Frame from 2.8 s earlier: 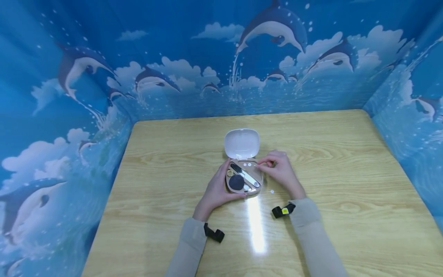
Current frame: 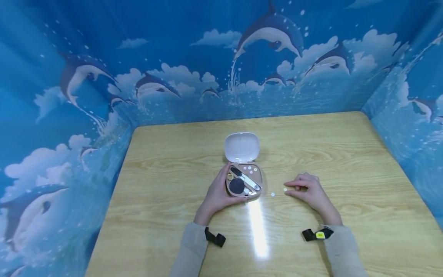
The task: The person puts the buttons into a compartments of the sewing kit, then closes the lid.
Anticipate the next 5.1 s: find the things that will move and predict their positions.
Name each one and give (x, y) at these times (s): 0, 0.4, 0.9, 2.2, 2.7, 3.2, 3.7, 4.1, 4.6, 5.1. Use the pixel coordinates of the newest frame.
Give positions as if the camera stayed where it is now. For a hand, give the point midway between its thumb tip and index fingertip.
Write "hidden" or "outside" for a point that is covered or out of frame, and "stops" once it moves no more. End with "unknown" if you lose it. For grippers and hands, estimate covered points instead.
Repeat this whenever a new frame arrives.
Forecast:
small white button: (285, 189) (285, 189) (279, 187) (275, 183) (268, 172) (255, 173) stops
right hand: (286, 190) (285, 190) (286, 191) (275, 184) (268, 174) (256, 173) (254, 175) (256, 173) (269, 176) (272, 191)

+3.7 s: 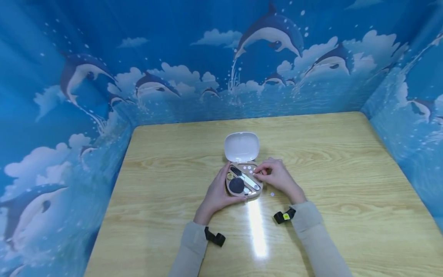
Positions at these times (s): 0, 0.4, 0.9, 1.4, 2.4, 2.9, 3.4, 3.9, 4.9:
small white button: (272, 195) (272, 195) (272, 195) (272, 195) (272, 194) (272, 191) (273, 180) (263, 175) (257, 178)
right hand: (254, 175) (256, 173) (269, 175) (272, 191) (272, 196) (274, 193) (274, 182) (264, 175) (256, 179)

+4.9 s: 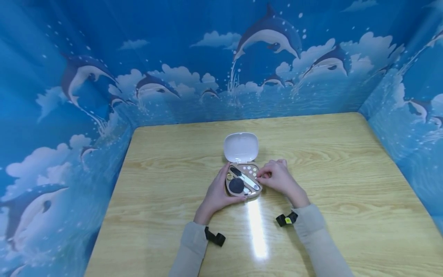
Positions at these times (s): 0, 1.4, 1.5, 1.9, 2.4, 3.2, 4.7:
white sewing kit lid: (241, 147) (241, 147) (242, 148) (241, 155) (243, 168) (244, 178) (245, 176)
right hand: (256, 179) (258, 139) (257, 139) (255, 149) (255, 169) (255, 185) (253, 185)

